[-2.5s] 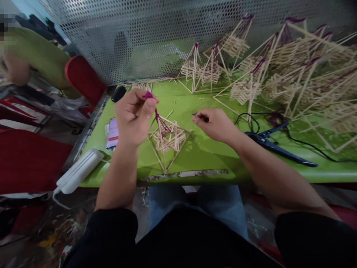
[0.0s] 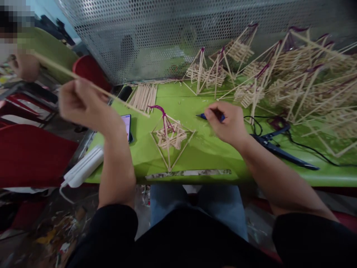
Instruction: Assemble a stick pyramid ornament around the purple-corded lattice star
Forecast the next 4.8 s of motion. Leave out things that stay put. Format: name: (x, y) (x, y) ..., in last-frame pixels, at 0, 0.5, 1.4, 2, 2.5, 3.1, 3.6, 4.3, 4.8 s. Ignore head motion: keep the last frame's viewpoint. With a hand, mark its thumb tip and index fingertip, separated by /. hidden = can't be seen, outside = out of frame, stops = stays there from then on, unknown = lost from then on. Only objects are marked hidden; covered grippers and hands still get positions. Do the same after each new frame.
stick star ornament with purple cord: (172, 137) (172, 137) (172, 138) (183, 140) (186, 138) stops
long wooden stick: (92, 85) (201, 146) (184, 124) (199, 124) (211, 117) (204, 99) (249, 85) (120, 35) (162, 87)
left hand: (75, 77)/(94, 93) (207, 151)/(193, 151) (173, 110)/(168, 110) (170, 105)/(166, 103) (172, 103)/(166, 103) (170, 104)/(166, 102) (176, 121)/(179, 117) (187, 119)/(183, 116) (165, 95)/(166, 103)
right hand: (205, 110)/(206, 116) (191, 169)/(189, 165) (187, 129)/(188, 132) (202, 136)/(205, 136) (214, 125)/(215, 130) (213, 104)/(212, 111) (235, 111)/(227, 114) (213, 117)/(228, 120) (213, 115)/(228, 117)

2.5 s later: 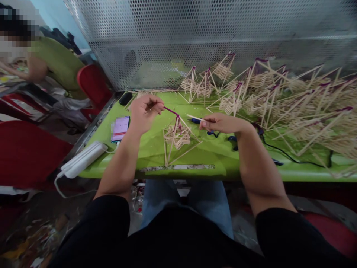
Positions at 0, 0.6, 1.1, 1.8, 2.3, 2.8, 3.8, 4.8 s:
long wooden stick: (198, 119) (191, 104) (218, 93) (133, 56) (160, 93) (143, 91) (173, 108) (164, 109)
blue hot glue gun: (197, 121) (197, 121) (197, 121) (203, 123) (204, 117) (217, 97) (210, 100) (210, 101)
left hand: (166, 104)/(161, 105) (164, 104)/(161, 104) (167, 113)/(170, 112) (176, 116)/(175, 115) (161, 100)/(162, 107) (152, 95)/(152, 99) (179, 106)/(175, 109) (179, 109)/(174, 111)
right hand: (200, 126)/(202, 131) (197, 107)/(198, 113) (209, 110)/(207, 114) (201, 121)/(213, 124) (202, 120)/(214, 122) (212, 101)/(215, 105) (190, 109)/(196, 113) (190, 110)/(196, 114)

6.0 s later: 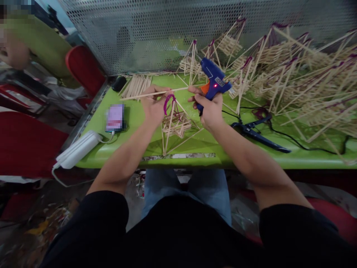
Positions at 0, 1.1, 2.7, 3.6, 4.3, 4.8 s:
long wooden stick: (156, 93) (153, 91) (171, 90) (167, 84) stops
left hand: (172, 89)/(167, 92) (169, 87)/(162, 92) (166, 92)/(158, 91) (160, 90)/(159, 95) stops
right hand: (195, 95)/(196, 92) (191, 96)/(192, 96) (199, 86)/(205, 93) (207, 77)/(206, 91) (211, 78)/(207, 93) (210, 78)/(205, 93)

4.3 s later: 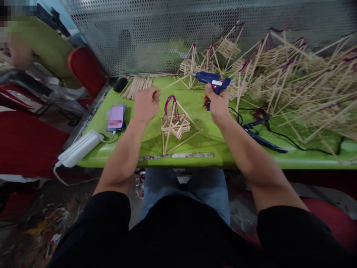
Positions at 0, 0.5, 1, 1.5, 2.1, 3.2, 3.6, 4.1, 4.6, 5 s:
long wooden stick: (168, 86) (169, 86) (169, 86) (169, 86) (169, 86) (170, 87) (170, 87) (167, 82) (168, 68) (171, 59)
blue hot glue gun: (213, 82) (214, 82) (213, 82) (214, 82) (214, 82) (214, 81) (214, 81) (208, 87) (205, 97) (207, 105)
right hand: (210, 80)/(206, 95) (209, 80)/(205, 94) (209, 80)/(206, 96) (210, 79)/(206, 94) (210, 80)/(206, 94) (209, 80)/(204, 93) (209, 81)/(207, 95) (202, 88)/(204, 95) (203, 100)/(204, 105) (207, 105)/(218, 107)

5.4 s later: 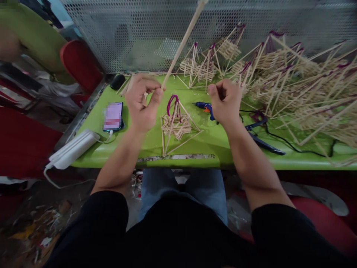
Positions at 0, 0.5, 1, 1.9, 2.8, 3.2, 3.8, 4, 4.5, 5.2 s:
long wooden stick: (182, 45) (252, 101) (231, 51) (205, 86) (194, 95) (195, 92) stops
left hand: (160, 93)/(161, 93) (190, 126)/(193, 122) (173, 101)/(179, 103) (172, 92)/(172, 86) (171, 94)/(174, 90) stops
right hand: (211, 84)/(212, 96) (201, 123)/(192, 121) (222, 72)/(212, 89) (212, 98)/(202, 102) (205, 103)/(202, 106) (207, 101)/(203, 104) (207, 101)/(203, 101) (210, 100)/(203, 100) (208, 99)/(205, 100) (207, 100)/(203, 95)

